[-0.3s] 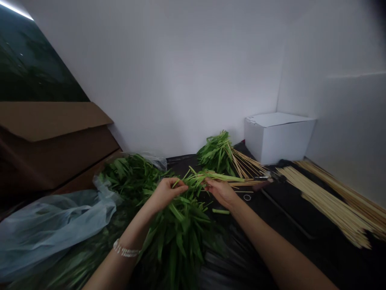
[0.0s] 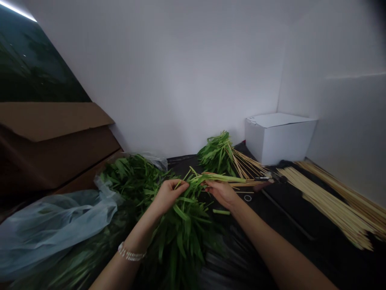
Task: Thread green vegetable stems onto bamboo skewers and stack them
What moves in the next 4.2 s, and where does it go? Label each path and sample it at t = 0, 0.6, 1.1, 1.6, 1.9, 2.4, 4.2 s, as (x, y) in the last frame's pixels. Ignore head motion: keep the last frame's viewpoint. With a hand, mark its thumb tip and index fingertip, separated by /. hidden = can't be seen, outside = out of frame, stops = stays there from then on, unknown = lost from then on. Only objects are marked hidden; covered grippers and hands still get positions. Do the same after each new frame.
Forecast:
bunch of green vegetable stems: (208, 178) (209, 177) (209, 180) (208, 179) (206, 178) (213, 170) hidden
leafy green vegetable sprig: (185, 187) (186, 189) (187, 190) (185, 187) (183, 184) (175, 187) (192, 193)
left hand: (191, 184)/(187, 191) (191, 193)/(189, 195) (192, 189)/(190, 194) (183, 188)/(185, 192) (182, 183)/(182, 188) (171, 171)/(171, 175) (189, 182)/(191, 180)
right hand: (206, 181)/(205, 173) (203, 183)/(201, 179) (203, 184)/(201, 173) (204, 179)/(201, 175) (205, 177)/(201, 175) (222, 164)/(219, 171) unknown

